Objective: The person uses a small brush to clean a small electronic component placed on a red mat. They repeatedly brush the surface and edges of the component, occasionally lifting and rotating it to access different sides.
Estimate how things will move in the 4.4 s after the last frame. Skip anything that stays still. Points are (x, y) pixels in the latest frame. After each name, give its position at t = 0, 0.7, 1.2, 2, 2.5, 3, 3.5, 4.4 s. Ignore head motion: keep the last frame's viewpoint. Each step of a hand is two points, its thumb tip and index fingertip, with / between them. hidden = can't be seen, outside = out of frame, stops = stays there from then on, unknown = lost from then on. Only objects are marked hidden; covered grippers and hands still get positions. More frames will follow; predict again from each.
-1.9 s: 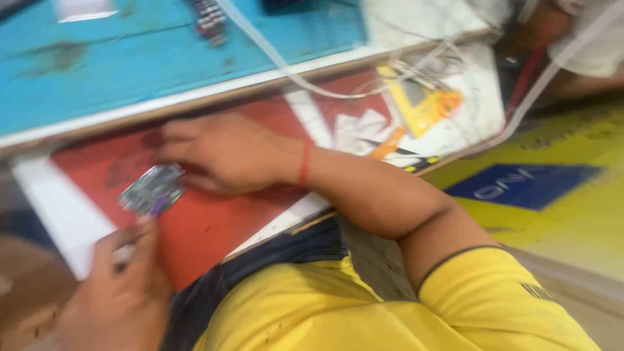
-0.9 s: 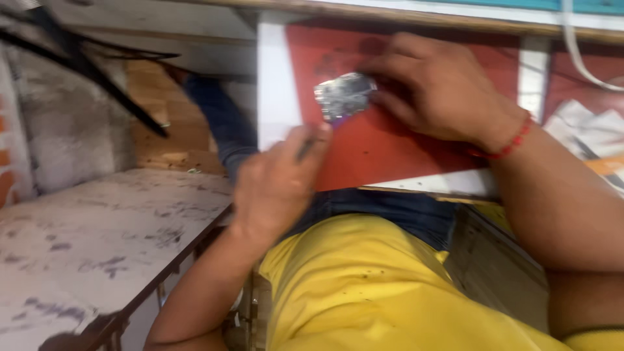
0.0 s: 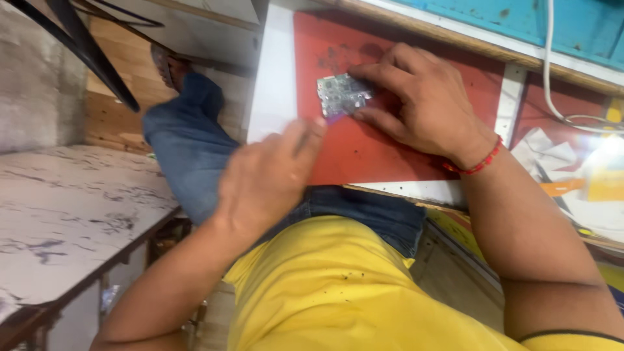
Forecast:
purple toothbrush: (322, 124) (311, 125) (301, 102) (304, 122) (294, 118) (287, 118) (341, 132) (340, 140)
left hand: (297, 140)/(317, 109) (291, 154)/(311, 123) (283, 140)/(305, 105) (284, 146)/(302, 111) (276, 152)/(297, 119) (285, 144)/(280, 115) (324, 149)/(344, 137) (302, 105)/(314, 95)
right hand: (363, 114)/(361, 74) (368, 116)/(360, 69) (369, 111)/(357, 68) (365, 113)/(354, 73) (365, 114)/(352, 75) (361, 114)/(354, 70) (337, 149)/(333, 133) (359, 167)/(350, 148)

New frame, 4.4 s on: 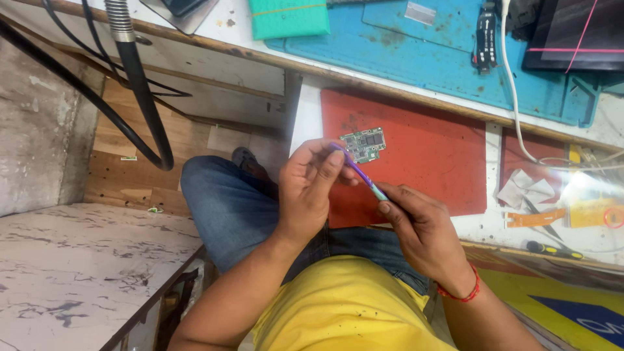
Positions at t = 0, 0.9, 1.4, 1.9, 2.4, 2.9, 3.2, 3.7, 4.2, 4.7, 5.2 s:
small green circuit board: (363, 144) (363, 144) (367, 147) (361, 141) (365, 139) (368, 137) (366, 132) (363, 136) (364, 137) (365, 132) (366, 126)
purple toothbrush: (369, 182) (378, 175) (400, 147) (420, 144) (381, 155) (367, 163) (375, 143) (387, 134) (395, 135) (378, 130) (387, 130)
left hand: (338, 157)/(345, 147) (347, 160)/(353, 145) (361, 169)/(351, 133) (359, 161)/(339, 131) (360, 165)/(338, 134) (355, 166)/(338, 136) (360, 162)/(341, 128) (356, 160)/(343, 130) (354, 163)/(340, 133) (354, 162)/(343, 136) (354, 161)/(341, 131)
right hand: (384, 204)/(374, 189) (399, 195)/(393, 173) (414, 189)/(391, 151) (434, 187)/(416, 145) (413, 188)/(385, 149) (412, 190)/(380, 153) (401, 192)/(374, 154) (409, 170)/(382, 126) (419, 181)/(394, 138) (411, 179)/(384, 136) (412, 184)/(384, 145)

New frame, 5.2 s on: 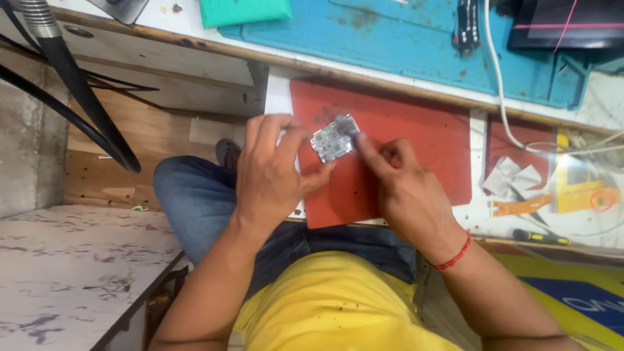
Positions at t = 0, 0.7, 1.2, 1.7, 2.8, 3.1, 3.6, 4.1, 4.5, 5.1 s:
small green circuit board: (334, 138) (334, 152) (336, 143) (333, 147) (334, 153) (332, 148) (336, 156) (336, 161) (338, 155) (340, 156)
purple toothbrush: (360, 139) (349, 164) (340, 167) (349, 154) (368, 149) (355, 155) (364, 159) (364, 155) (354, 164) (366, 169)
left hand: (326, 174)/(308, 146) (326, 176)/(303, 151) (323, 175)/(307, 148) (320, 180)/(306, 148) (328, 177)/(313, 146) (322, 181)/(310, 153) (328, 185)/(309, 154) (327, 185)/(309, 161) (325, 186)/(308, 163) (329, 178)/(310, 154)
right hand: (388, 193)/(357, 155) (381, 190)/(351, 152) (386, 195)/(353, 158) (381, 190)/(349, 151) (397, 186)/(375, 142) (383, 203)/(361, 160) (362, 221)/(353, 157) (385, 204)/(361, 163) (379, 204)/(356, 163) (397, 199)/(367, 160)

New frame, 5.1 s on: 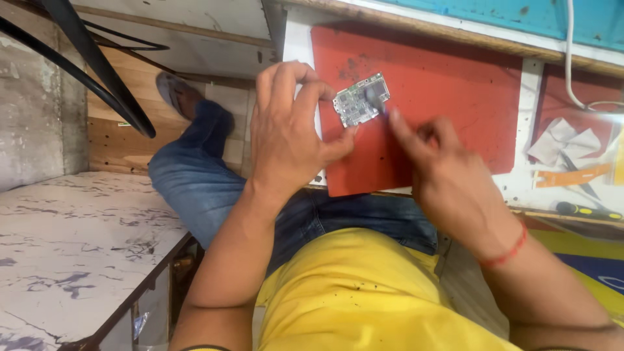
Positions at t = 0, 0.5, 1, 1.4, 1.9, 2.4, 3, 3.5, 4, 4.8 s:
small green circuit board: (361, 101) (358, 102) (356, 108) (357, 104) (351, 102) (352, 105) (355, 97) (356, 99) (353, 103) (349, 109)
purple toothbrush: (390, 118) (383, 89) (391, 96) (374, 110) (383, 91) (382, 92) (363, 122) (370, 112) (383, 98) (384, 125)
right hand: (425, 153)/(392, 106) (415, 142)/(385, 96) (420, 150)/(384, 111) (409, 145)/(374, 104) (408, 147)/(377, 106) (407, 142)/(378, 98) (407, 149)/(373, 110) (401, 147)/(369, 101) (412, 144)/(381, 102) (405, 165)/(381, 125)

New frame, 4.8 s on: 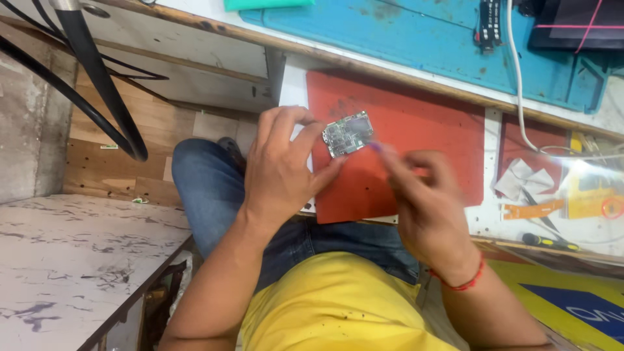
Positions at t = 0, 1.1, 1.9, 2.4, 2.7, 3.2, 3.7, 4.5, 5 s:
small green circuit board: (348, 135) (354, 127) (354, 138) (359, 127) (350, 139) (360, 109) (354, 136) (355, 125) (355, 126)
purple toothbrush: (381, 152) (358, 150) (381, 156) (380, 136) (379, 132) (392, 96) (376, 139) (354, 149) (363, 145)
left hand: (338, 155)/(324, 122) (340, 158)/(324, 122) (343, 156)/(327, 123) (346, 154)/(328, 124) (341, 161)/(322, 129) (346, 143)/(328, 111) (341, 158)/(324, 126) stops
right hand: (399, 190)/(379, 152) (404, 182)/(371, 145) (403, 174)/(380, 127) (415, 175)/(385, 135) (402, 176)/(375, 137) (413, 158)/(383, 121) (403, 176)/(374, 140) (396, 179)/(366, 141) (404, 174)/(375, 139)

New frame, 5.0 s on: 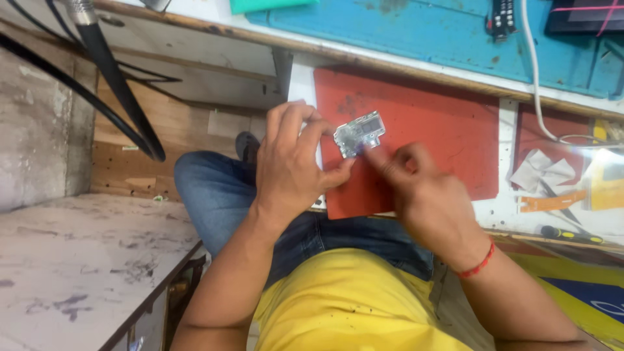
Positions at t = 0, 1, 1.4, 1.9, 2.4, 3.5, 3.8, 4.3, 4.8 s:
purple toothbrush: (368, 151) (357, 148) (363, 159) (365, 154) (374, 148) (361, 158) (358, 158) (362, 154) (378, 140)
right hand: (409, 179)/(379, 146) (398, 190)/(362, 152) (408, 187)/(376, 148) (400, 184)/(372, 146) (407, 180)/(379, 141) (397, 180)/(367, 143) (399, 185)/(368, 148) (397, 182)/(367, 145) (406, 185)/(382, 140)

